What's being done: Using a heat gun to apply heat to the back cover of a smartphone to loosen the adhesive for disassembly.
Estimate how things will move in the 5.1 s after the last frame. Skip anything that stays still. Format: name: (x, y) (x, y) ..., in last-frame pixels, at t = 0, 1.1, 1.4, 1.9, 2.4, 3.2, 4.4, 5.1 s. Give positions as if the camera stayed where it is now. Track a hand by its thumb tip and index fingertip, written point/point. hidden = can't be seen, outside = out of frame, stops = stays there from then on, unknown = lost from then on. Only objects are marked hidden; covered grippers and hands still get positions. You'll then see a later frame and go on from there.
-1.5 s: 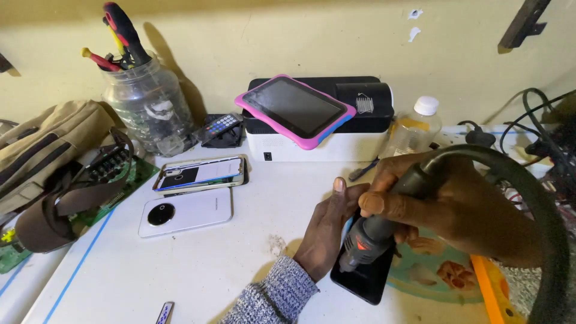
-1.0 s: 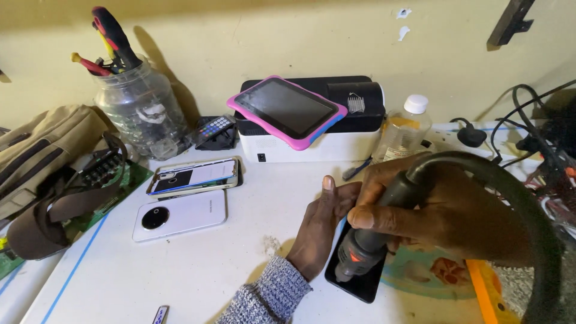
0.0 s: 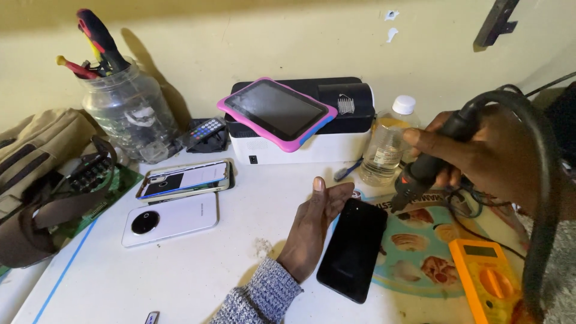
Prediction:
black heat gun with hose: (433, 160) (416, 178) (405, 215) (376, 223) (381, 221) (397, 178) (412, 191) (398, 160)
left hand: (317, 182)/(353, 184) (317, 182)/(353, 184) (317, 182)/(352, 184) (317, 181)/(353, 185) (314, 181)/(353, 185) (314, 182)/(350, 181) (325, 229)/(338, 222) (323, 230)/(340, 219)
right hand: (405, 137)/(417, 160) (386, 163)/(400, 186) (376, 203)/(396, 226) (353, 213)/(374, 234) (358, 214)/(374, 229) (375, 170)/(385, 193) (378, 178)/(402, 199) (379, 145)/(384, 156)

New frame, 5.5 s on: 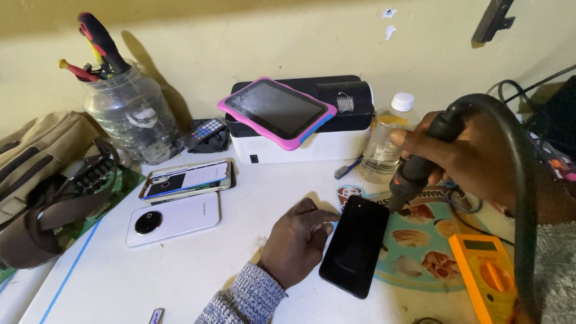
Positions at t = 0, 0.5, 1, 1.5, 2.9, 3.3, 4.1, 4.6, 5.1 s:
black heat gun with hose: (425, 159) (405, 157) (379, 203) (406, 156) (393, 199) (352, 217) (357, 237) (359, 175) (357, 208)
black smartphone: (355, 247) (355, 247) (355, 247) (355, 247) (341, 251) (327, 249) stops
left hand: (324, 228)/(338, 217) (332, 223)/(340, 216) (330, 223)/(341, 216) (329, 224)/(340, 216) (358, 228)/(345, 196) (318, 209)/(316, 198) (311, 204)/(321, 199) (299, 206)/(321, 198) (300, 206)/(319, 198)
right hand: (397, 140)/(402, 156) (384, 140)/(394, 153) (361, 190)/(368, 207) (383, 147)/(388, 154) (372, 171)/(379, 201) (328, 201)/(346, 222) (331, 229)/(346, 238) (339, 164)/(345, 176) (336, 192)/(342, 206)

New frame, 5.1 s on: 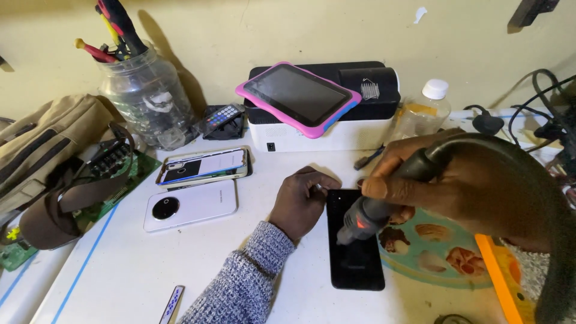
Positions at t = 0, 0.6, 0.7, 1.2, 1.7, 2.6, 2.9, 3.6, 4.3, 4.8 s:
black heat gun with hose: (387, 197) (384, 166) (386, 164) (410, 155) (420, 182) (429, 222) (403, 205) (392, 191) (387, 166) (416, 161)
left hand: (319, 195)/(339, 187) (316, 194)/(337, 179) (319, 192)/(337, 178) (317, 187)/(335, 175) (325, 184)/(335, 178) (329, 186)/(339, 175) (312, 192)/(342, 173) (316, 190)/(339, 173) (316, 180)/(332, 174) (323, 183)/(334, 176)
right hand: (366, 180)/(369, 195) (369, 153)/(369, 166) (371, 149)/(370, 162) (390, 142)/(395, 151) (394, 156)/(413, 184) (390, 204)/(418, 221) (380, 186)/(380, 209) (376, 173)/(382, 186) (371, 153)/(372, 169) (387, 145)/(400, 157)

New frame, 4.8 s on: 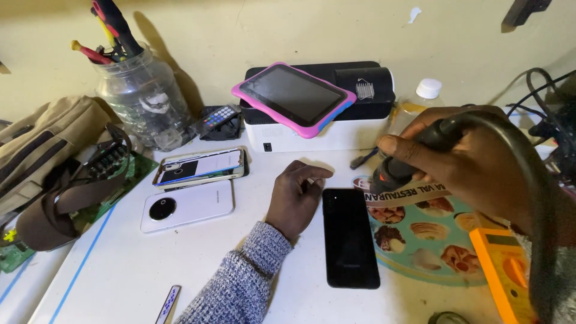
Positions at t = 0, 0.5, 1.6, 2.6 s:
black heat gun with hose: (411, 159) (377, 172) (411, 223) (414, 183)
left hand: (320, 182)/(331, 175) (310, 188)/(333, 177) (322, 190)/(336, 183) (338, 189)/(342, 179)
right hand: (383, 143)/(395, 156) (359, 163)/(370, 176) (373, 202)/(390, 230) (386, 167)/(406, 182)

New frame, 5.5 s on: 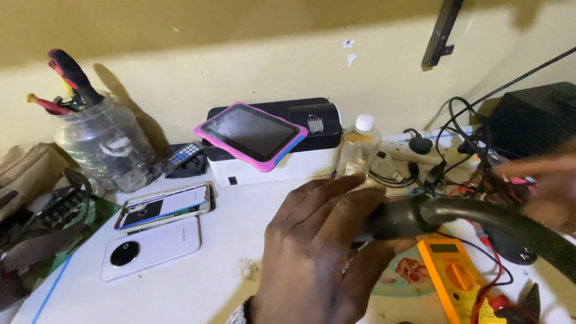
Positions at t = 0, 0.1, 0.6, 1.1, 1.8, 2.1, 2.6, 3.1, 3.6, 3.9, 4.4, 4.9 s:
black heat gun with hose: (387, 222) (404, 233) (367, 169) (358, 243) (345, 190) (329, 198) (348, 199) (340, 262) (359, 256) (349, 262) (332, 197) (334, 234)
left hand: (408, 239)/(386, 192) (424, 251)/(403, 194) (285, 190)/(298, 167) (288, 239)/(307, 215) (278, 242)/(302, 205) (283, 234)/(292, 198) (280, 230)/(296, 220) (281, 232)/(295, 220) (284, 228)/(298, 218) (272, 232)/(296, 216) (272, 227)/(295, 210) (278, 222)/(290, 214)
right hand: (484, 191)/(446, 189) (437, 243)/(408, 208) (342, 192)/(343, 186) (327, 243)/(343, 241) (316, 191)/(329, 194) (304, 202)/(316, 201) (321, 200)/(337, 208) (311, 275)/(328, 271) (327, 270)/(345, 268) (320, 275)/(337, 270) (308, 197)/(316, 204) (305, 238)/(320, 246)

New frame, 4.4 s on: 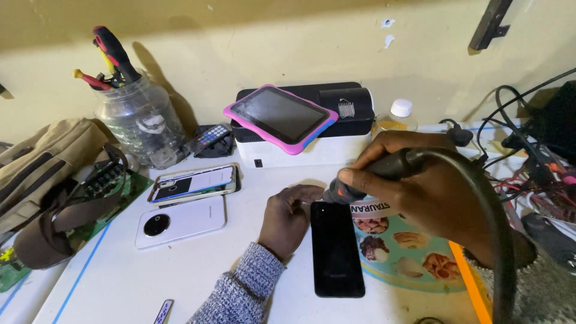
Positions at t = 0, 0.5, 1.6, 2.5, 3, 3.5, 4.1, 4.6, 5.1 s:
black heat gun with hose: (369, 176) (370, 213) (396, 192) (378, 178) (374, 198) (416, 199) (417, 217) (406, 166) (416, 220)
left hand: (299, 208)/(323, 193) (305, 204)/(318, 197) (305, 205)/(317, 200) (298, 202)/(311, 190) (290, 201)/(304, 197) (342, 223)/(335, 196) (325, 213)/(338, 195) (315, 212)/(333, 192) (304, 222)/(332, 191)
right hand: (345, 175)/(351, 183) (340, 215)/(354, 224) (376, 199)/(379, 207) (354, 182)/(359, 184) (354, 202)/(361, 205) (384, 206)/(399, 214) (382, 219)/(402, 230) (381, 164)/(389, 176) (379, 217)/(405, 231)

